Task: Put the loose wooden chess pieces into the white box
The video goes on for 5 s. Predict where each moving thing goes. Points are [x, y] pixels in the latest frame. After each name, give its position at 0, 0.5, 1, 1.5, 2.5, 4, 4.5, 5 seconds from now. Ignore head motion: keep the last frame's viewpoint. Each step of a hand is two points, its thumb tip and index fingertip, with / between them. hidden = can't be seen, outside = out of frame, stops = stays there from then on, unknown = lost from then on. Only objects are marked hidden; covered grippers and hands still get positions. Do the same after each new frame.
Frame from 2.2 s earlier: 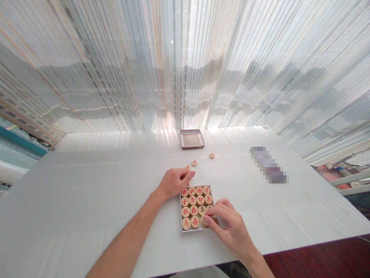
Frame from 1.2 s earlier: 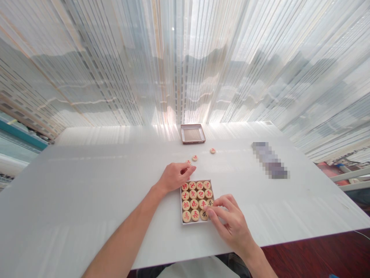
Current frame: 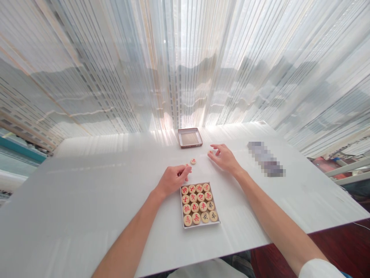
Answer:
round wooden chess piece with red character: hidden [207, 162] [196, 172] [194, 172] [194, 173] [196, 170] [200, 164] [203, 167]
right hand: [209, 153]/[210, 146] [207, 164]/[206, 160] [197, 176]/[195, 171] [195, 177]/[192, 169] [196, 177]/[191, 170] [198, 175]/[193, 169] [201, 169]/[197, 162] [205, 173]/[203, 167]

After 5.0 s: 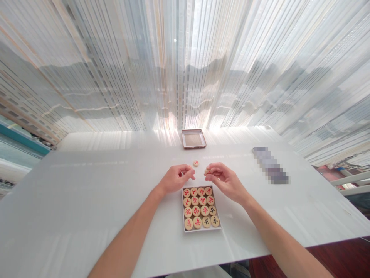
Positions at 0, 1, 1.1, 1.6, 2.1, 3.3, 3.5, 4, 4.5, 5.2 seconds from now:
round wooden chess piece with red character: [208, 171] [212, 212] stops
round wooden chess piece with red character: hidden hidden hidden hidden hidden [188, 168] [191, 167] [196, 167] stops
left hand: [195, 171]/[195, 176] [194, 170]/[194, 175] [194, 171]/[194, 175] [194, 171]/[194, 175] [194, 169]/[194, 174] [190, 170]/[189, 167] [191, 171]/[190, 167] [195, 170]/[195, 163] stops
right hand: [209, 176]/[208, 170] [216, 212]/[214, 212] [215, 211]/[213, 212] [216, 214]/[214, 213] [219, 205]/[217, 208] [198, 166]/[195, 162] [199, 169]/[196, 163] [199, 171]/[197, 161] [199, 170]/[197, 160] [198, 171]/[196, 164]

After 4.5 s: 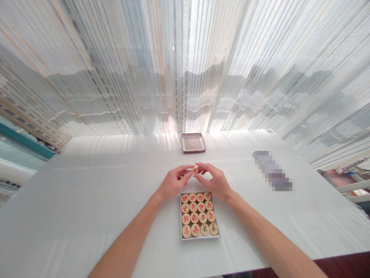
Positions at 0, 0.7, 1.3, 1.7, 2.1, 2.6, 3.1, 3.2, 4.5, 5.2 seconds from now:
round wooden chess piece with red character: [195, 171] [196, 172] [196, 171] [197, 171] [198, 170] [198, 172] [217, 184] [218, 187] [221, 219] [212, 229]
left hand: [193, 174]/[195, 166] [194, 174]/[193, 169] [193, 174]/[193, 169] [193, 174]/[193, 169] [192, 172]/[192, 170] [192, 172]/[192, 171] [193, 174]/[194, 174] stops
right hand: [197, 175]/[195, 165] [197, 176]/[194, 168] [197, 176]/[195, 170] [197, 175]/[196, 171] [198, 173]/[198, 168] [199, 172]/[200, 166] [219, 187]/[221, 182] [220, 191]/[222, 185] [221, 226]/[224, 223] [215, 229]/[214, 231]

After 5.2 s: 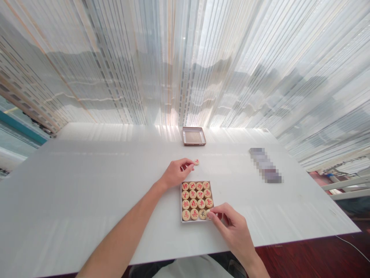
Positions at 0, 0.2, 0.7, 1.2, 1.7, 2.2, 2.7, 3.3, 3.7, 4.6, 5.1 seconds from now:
right hand: [212, 214]/[211, 216] [212, 214]/[211, 217] [211, 214]/[209, 215] [216, 218]/[213, 218] [213, 223]/[206, 218] [207, 229]/[208, 204] [201, 168]/[199, 161] stops

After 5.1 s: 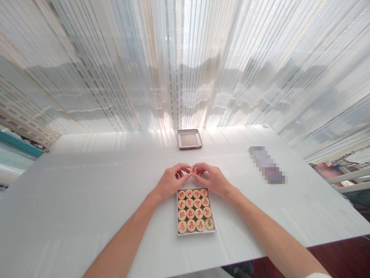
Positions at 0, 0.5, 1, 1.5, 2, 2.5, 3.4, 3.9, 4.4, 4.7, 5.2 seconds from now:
round wooden chess piece with red character: [193, 171] [194, 170] [194, 171] [195, 171] [199, 166] [210, 179] [218, 212] [220, 211] [218, 212] [219, 211] [218, 221]
left hand: [191, 174]/[192, 169] [192, 174]/[192, 169] [191, 174]/[192, 169] [192, 174]/[192, 171] [192, 175]/[193, 179] stops
right hand: [195, 176]/[193, 169] [195, 175]/[193, 169] [196, 174]/[193, 170] [196, 175]/[192, 170] [199, 170]/[197, 165] [210, 184]/[209, 178] [217, 216]/[219, 209] [219, 216]/[221, 209] [220, 217]/[219, 212] [221, 215]/[220, 211] [222, 221]/[220, 218]

